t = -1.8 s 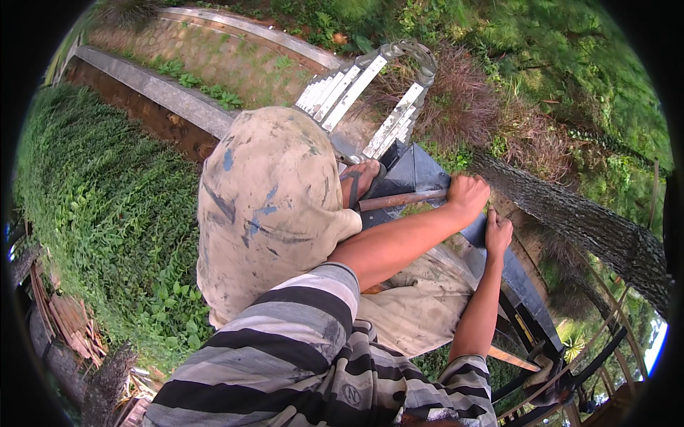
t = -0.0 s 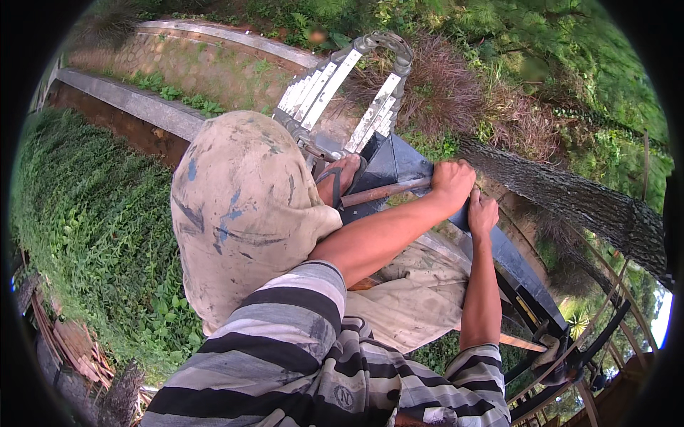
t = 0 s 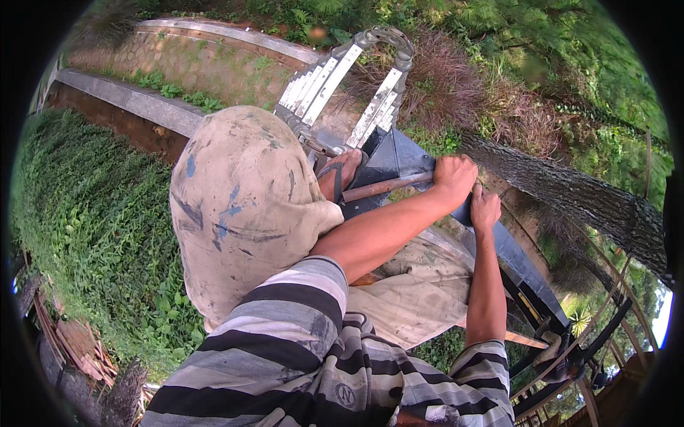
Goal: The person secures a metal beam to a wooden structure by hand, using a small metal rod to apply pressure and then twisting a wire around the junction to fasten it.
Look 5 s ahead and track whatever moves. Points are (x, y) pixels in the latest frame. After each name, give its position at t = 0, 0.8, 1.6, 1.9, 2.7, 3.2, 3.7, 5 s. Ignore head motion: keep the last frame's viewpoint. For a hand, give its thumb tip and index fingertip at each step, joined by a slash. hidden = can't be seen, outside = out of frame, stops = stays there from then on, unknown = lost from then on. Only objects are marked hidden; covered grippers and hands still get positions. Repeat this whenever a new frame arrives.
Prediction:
rusty metal rod: (404, 183) hidden hidden (423, 155) (403, 172) (411, 167) stops
left hand: (464, 165)/(461, 167) (451, 157)/(442, 151) (450, 156)/(441, 148) (449, 155)/(440, 148) (457, 150)/(453, 140) (372, 117)/(378, 108) (361, 105)/(363, 96) (365, 102)/(365, 96)
right hand: (477, 175)/(478, 191) (468, 167)/(463, 187) (468, 170)/(465, 185) (467, 169)/(464, 184) (471, 171)/(470, 189) (471, 169)/(471, 184) (469, 166)/(465, 175) (466, 168)/(464, 175)

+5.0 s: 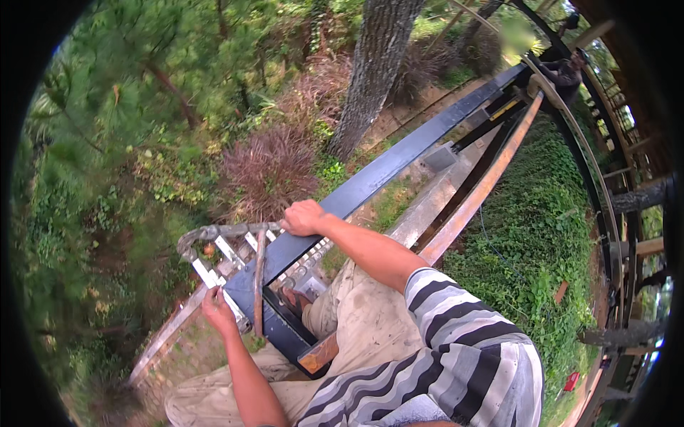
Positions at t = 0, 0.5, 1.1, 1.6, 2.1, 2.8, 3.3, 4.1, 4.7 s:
rusty metal rod: (260, 282) (260, 282) (260, 282) (260, 282) (260, 282) (260, 282) (260, 282) (259, 279) (263, 266)
left hand: (220, 289)/(217, 287) (223, 288)/(222, 285) (224, 282)/(226, 281) (202, 235)/(204, 235) (256, 174)/(254, 177) (223, 260)/(223, 258) (223, 283)/(219, 283) (264, 296)/(251, 300) (268, 250)/(252, 240)

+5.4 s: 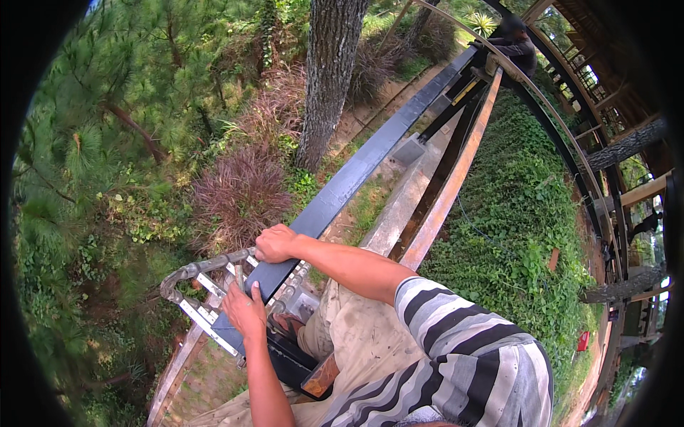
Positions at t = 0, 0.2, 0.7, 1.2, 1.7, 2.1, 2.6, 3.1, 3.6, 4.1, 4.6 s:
rusty metal rod: (245, 302) (245, 303) (245, 303) (245, 304) (247, 308) (251, 321) (246, 312) (245, 299) stops
left hand: (256, 285)/(236, 284) (267, 291)/(235, 284) (278, 306)/(229, 271) (266, 306)/(228, 273) (266, 300)/(235, 273) (268, 300)/(234, 274) (216, 286)/(209, 285) (244, 280)/(239, 286) (244, 282)/(235, 284) (245, 281)/(238, 287) (245, 282)/(239, 289)

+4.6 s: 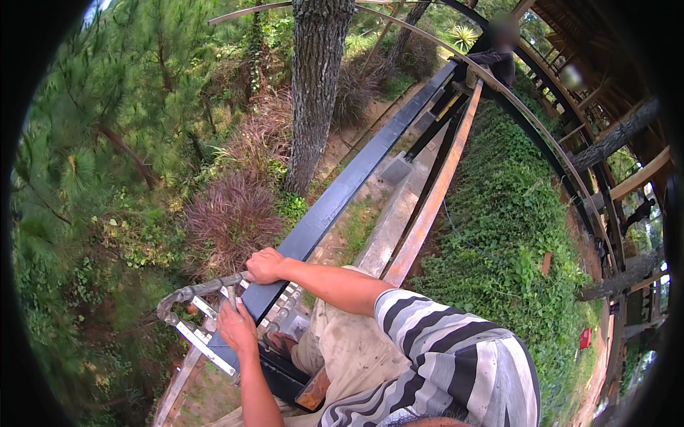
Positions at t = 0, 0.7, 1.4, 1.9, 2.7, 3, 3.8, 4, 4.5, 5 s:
rusty metal rod: (236, 317) (243, 336) (255, 335) (259, 339) (260, 338) (255, 338) (246, 337) (242, 337) (234, 339) (236, 338)
left hand: (238, 302)/(232, 309) (241, 296)/(235, 303) (247, 296)/(241, 298) (250, 300)/(240, 297) (252, 300)/(246, 297) (249, 298)/(242, 301) (233, 296)/(234, 308) (245, 312)/(235, 307) (233, 314)/(231, 313) (233, 313)/(228, 309)
right hand: (250, 275)/(258, 271) (256, 272)/(262, 269) (214, 271)/(211, 274) (210, 324)/(211, 334) (209, 332)/(208, 337) (201, 304)/(201, 304) (258, 279)/(269, 270) (258, 278)/(266, 268) (260, 277)/(260, 265) (258, 276)/(259, 265)

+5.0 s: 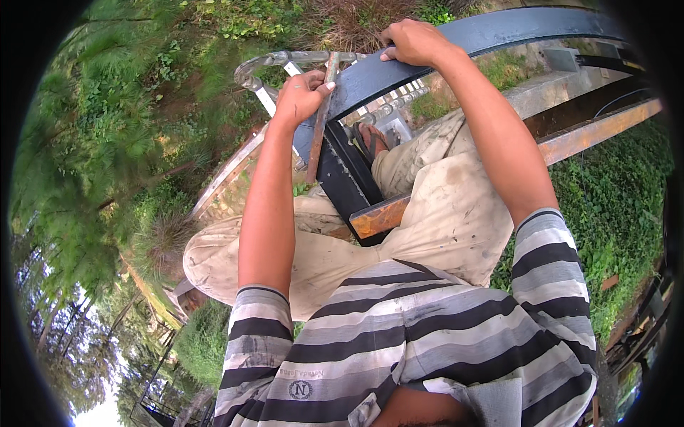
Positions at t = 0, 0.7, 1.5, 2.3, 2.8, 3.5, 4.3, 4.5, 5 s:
rusty metal rod: (322, 115) (340, 83) (334, 89) (333, 110) (335, 92) (333, 92) (333, 90) (330, 93) (327, 96)
left hand: (332, 85)/(328, 78) (342, 74)/(336, 71) (345, 71)/(336, 72) (345, 73)/(337, 75) (340, 75)/(334, 80) (344, 68)/(333, 73) (342, 72)/(331, 79) stops
right hand: (386, 54)/(393, 42) (483, 143)/(505, 114) (475, 205)/(511, 174) (447, 81)/(444, 80) (394, 50)/(406, 43) (388, 46)/(399, 48) (399, 42)/(399, 47) (398, 40)/(398, 43) (390, 35)/(391, 37)

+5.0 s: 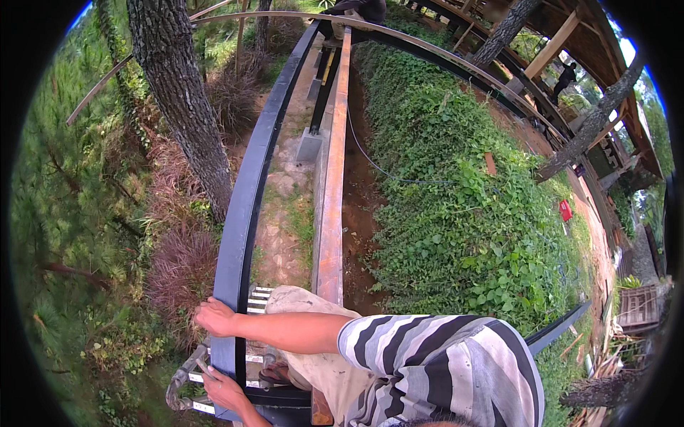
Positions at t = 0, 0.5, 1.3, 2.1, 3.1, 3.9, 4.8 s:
right hand: (205, 323)/(206, 323) (205, 325)/(204, 323) (210, 340)/(212, 337) (211, 335)/(216, 331) stops

